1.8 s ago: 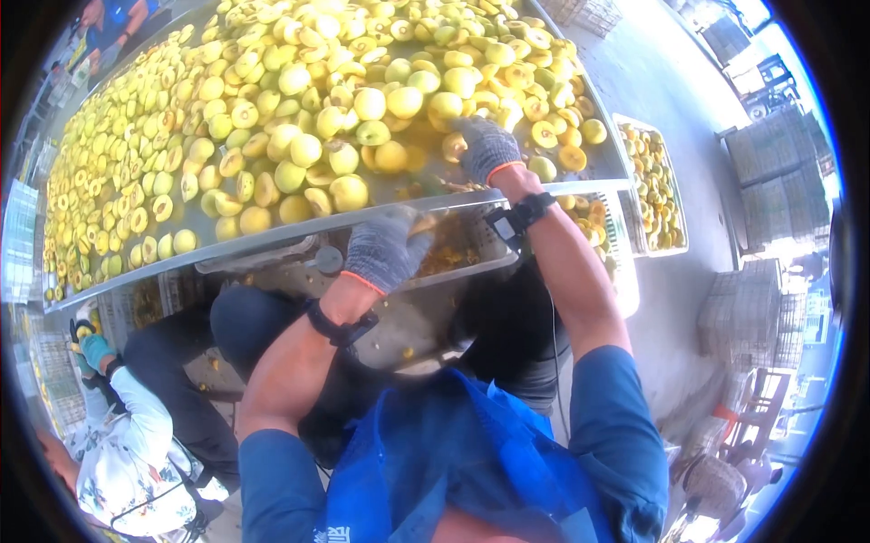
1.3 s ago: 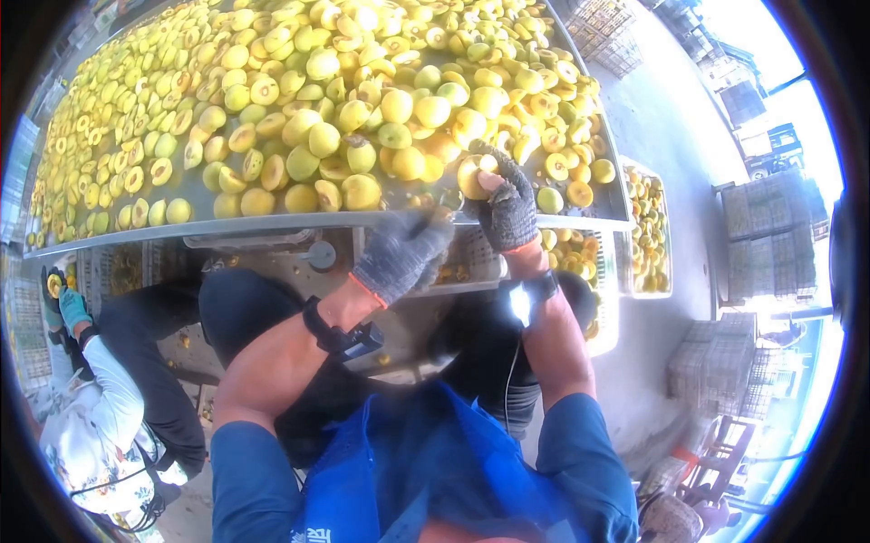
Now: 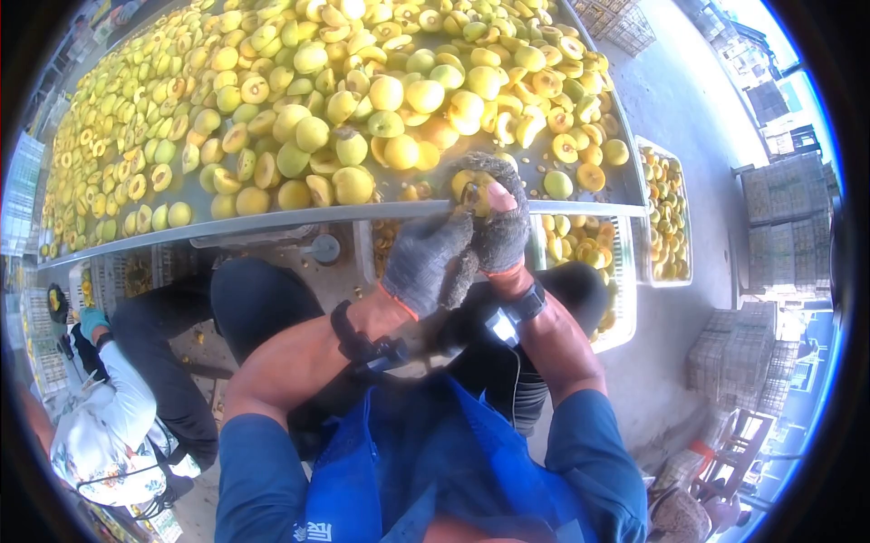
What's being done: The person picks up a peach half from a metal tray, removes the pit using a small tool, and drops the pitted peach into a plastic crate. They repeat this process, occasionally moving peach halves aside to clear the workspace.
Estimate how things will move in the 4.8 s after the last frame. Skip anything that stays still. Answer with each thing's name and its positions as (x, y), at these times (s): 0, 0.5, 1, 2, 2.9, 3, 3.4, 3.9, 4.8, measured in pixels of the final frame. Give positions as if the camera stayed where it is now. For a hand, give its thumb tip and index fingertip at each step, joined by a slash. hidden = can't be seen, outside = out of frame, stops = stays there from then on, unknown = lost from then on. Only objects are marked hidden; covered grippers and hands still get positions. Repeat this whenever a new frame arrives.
small metal pitting tool: (466, 204) (472, 213) (470, 230) (462, 249) (465, 250) (465, 253) (460, 256) (467, 257) (474, 227)
yellow peach half: (474, 191) (482, 197) (477, 213) (481, 216) (473, 217) (471, 217) (470, 217) (475, 219) (468, 223)
left hand: (462, 217)/(475, 223) (473, 230)/(476, 236) (475, 234)/(478, 238) (466, 227)/(470, 236) (465, 238)/(476, 240) (469, 250)/(478, 249) (467, 242)/(478, 238) (467, 263)/(478, 253) (469, 238)/(474, 233)
right hand: (490, 190)/(470, 165) (502, 187)/(473, 170) (482, 186)/(466, 190) (488, 190)/(463, 200) (496, 187)/(469, 192) (493, 184)/(466, 195) (480, 192)/(471, 189) (503, 191)/(476, 188) (493, 189)/(462, 195)

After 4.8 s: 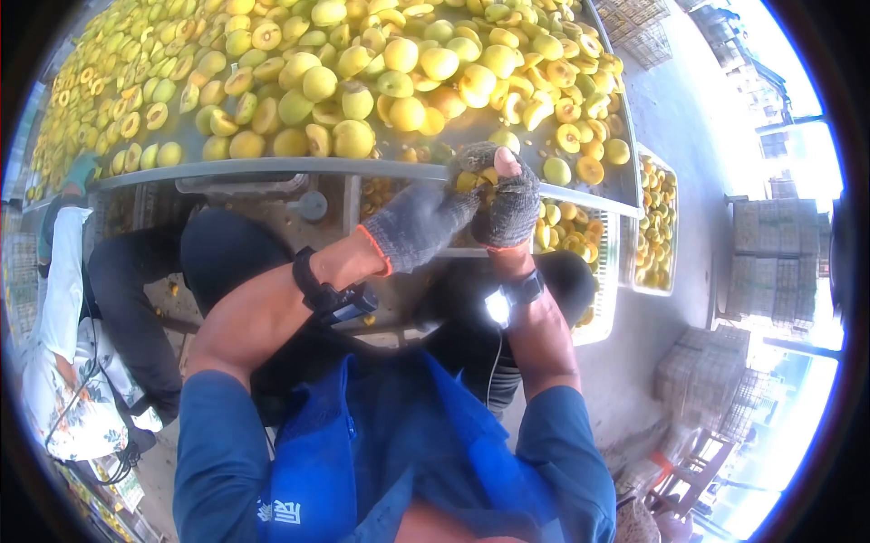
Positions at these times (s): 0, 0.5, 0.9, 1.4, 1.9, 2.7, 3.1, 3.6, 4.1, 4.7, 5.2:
small metal pitting tool: (476, 193) (478, 196) (483, 192) (472, 209) (443, 215) (453, 216) (452, 196) (455, 169) (458, 182) (472, 196) (463, 190)
yellow peach half: (474, 183) (476, 183) (485, 180) (493, 176) (550, 175) hidden hidden hidden hidden hidden hidden
yellow peach half: hidden hidden hidden hidden hidden (540, 115) (537, 123) (469, 157) (467, 178) (475, 191) (475, 180)
left hand: (469, 202)/(474, 199) (462, 216)/(470, 216) (474, 235)/(484, 212) (476, 253)/(480, 221) (449, 222)/(432, 214) (450, 229)/(433, 225) (447, 209)/(441, 210) (444, 188)/(449, 180) (459, 189)/(452, 174) (472, 204)/(466, 190) (468, 198)/(468, 188)
right hand: (501, 156)/(468, 158) (500, 154)/(469, 160) (501, 174)/(501, 155) (513, 170)/(502, 146) (555, 164)/(559, 142) (544, 127)/(544, 96) (533, 123)/(532, 108) (505, 136)/(465, 132) (488, 150)/(463, 154) (466, 184)/(466, 149) (498, 153)/(464, 159)

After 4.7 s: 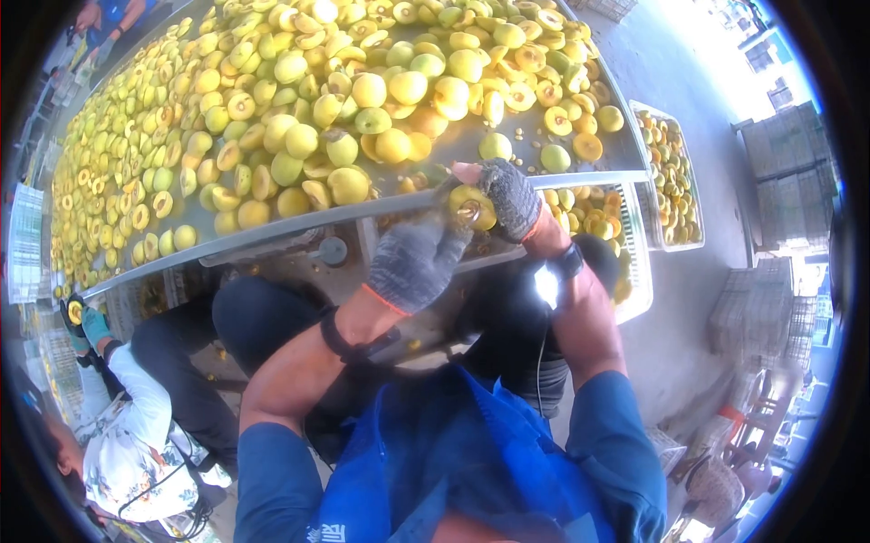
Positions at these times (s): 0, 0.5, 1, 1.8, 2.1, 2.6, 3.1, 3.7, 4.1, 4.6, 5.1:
small metal pitting tool: (465, 216) (454, 214) (456, 224) (456, 212) (460, 224) (458, 220) (456, 224) (451, 237) (441, 247) (446, 215) (427, 229)
yellow peach half: (470, 208) (463, 201) (467, 214) (462, 204) (465, 213) (459, 205) (456, 213) (458, 225) (452, 210) (472, 194) (490, 193)
left hand: (466, 224)/(459, 212) (460, 221)/(459, 209) (454, 227)/(459, 242) (455, 216)/(458, 235) (460, 224)/(458, 250) (456, 219)/(458, 237) (460, 234)/(454, 243) (449, 243)/(445, 260) (443, 225)/(447, 248) (446, 222)/(441, 215) (432, 243)/(412, 235)
right hand: (460, 203)/(451, 169) (476, 169)/(448, 182) (462, 184)/(452, 192) (466, 187)/(455, 171) (469, 182)/(451, 196) (467, 170)/(446, 191) (452, 180)/(444, 198) (450, 186)/(442, 207) (468, 187)/(445, 187) (498, 175)/(470, 169) (513, 172)/(490, 172)

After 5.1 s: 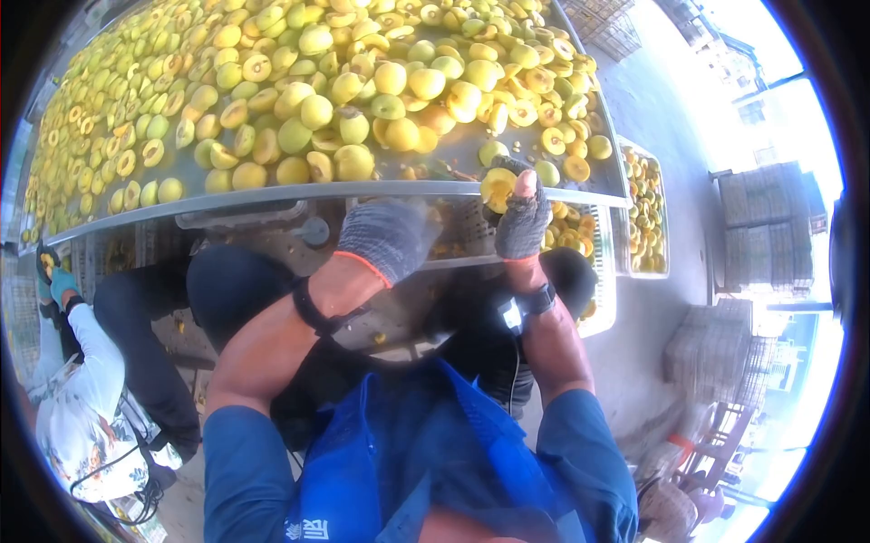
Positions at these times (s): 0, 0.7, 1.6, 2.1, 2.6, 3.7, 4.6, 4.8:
small metal pitting tool: (432, 214) (431, 231) (461, 182) (475, 188) (477, 190) (476, 228) (463, 235) (462, 232)
yellow peach half: hidden (519, 117) (483, 171) (480, 182) (483, 183) (486, 218) (485, 204) (485, 196)
left hand: (436, 227)/(416, 219) (436, 245)/(418, 238) (457, 198)/(462, 201) (475, 197)/(470, 198) (479, 197)/(470, 211) (473, 237)/(462, 248) (470, 232)/(467, 239) (469, 232)/(468, 241)
right hand: (526, 173)/(500, 171) (520, 135)/(522, 113) (517, 140)/(479, 142) (499, 153)/(474, 152) (491, 162)/(475, 160) (471, 216)/(457, 182) (490, 156)/(467, 179) (500, 165)/(474, 174)

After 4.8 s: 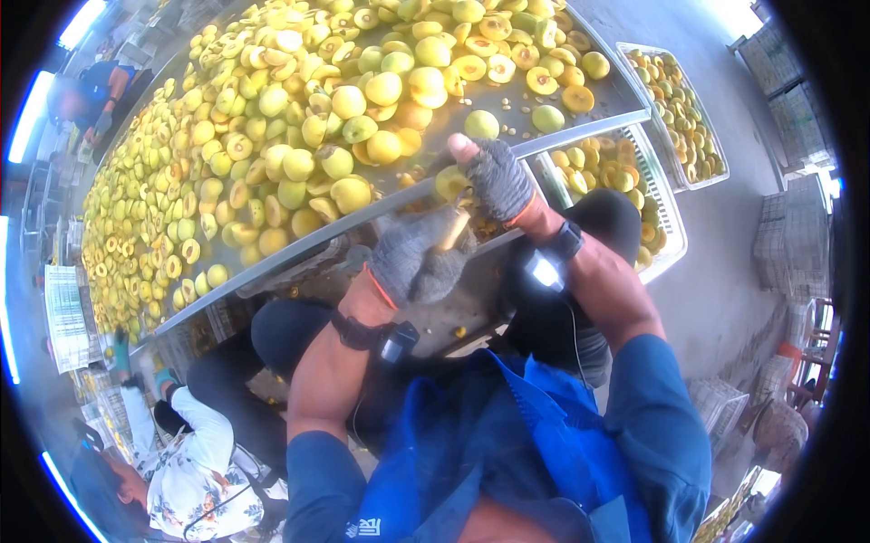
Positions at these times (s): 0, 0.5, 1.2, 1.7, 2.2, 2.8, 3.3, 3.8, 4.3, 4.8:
small metal pitting tool: (454, 227) (434, 202) (356, 196) (302, 116) (348, 95) (333, 70) (325, 4) outside outside (342, 25)
heap of peach halves: (366, 52) (366, 52) (372, 23) (380, 42) (408, 57) (391, 56) (366, 66) (360, 43) (369, 50) outside
left hand: (459, 225)/(466, 232) (433, 213)/(433, 200) (373, 196)/(359, 191) (318, 122)/(303, 105) (358, 113)/(352, 99) (332, 78)/(331, 65) (327, 8)/(320, 12) (303, 2)/outside outside (341, 28)/(341, 25)
right hand: (452, 149)/(441, 166) (533, 116)/(539, 112) (427, 6)/outside (437, 43)/(440, 28) outside (455, 47)/(432, 2) outside outside outside outside

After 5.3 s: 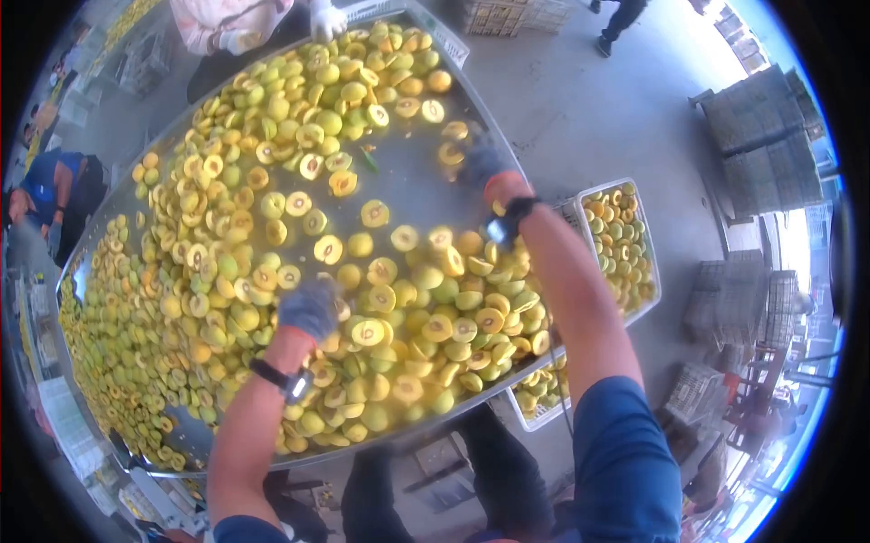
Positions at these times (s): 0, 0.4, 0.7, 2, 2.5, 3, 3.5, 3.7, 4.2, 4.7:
heap of peach halves: (401, 319) (440, 297) (568, 333) (630, 406) outside hidden hidden hidden outside (340, 435)
left hand: (335, 305)/(337, 293) (363, 241)/(357, 224) (382, 300)/(376, 277) (384, 451)/(373, 440) (382, 510)/(370, 482) (339, 502)/(337, 479) (418, 481)/(413, 462) (644, 447)/(627, 438) (729, 322)/(716, 313) (289, 377)/(285, 368)
right hand: (455, 173)/(452, 136) (448, 196)/(440, 167) (457, 265)/(440, 253) (592, 416)/(584, 406) unknown

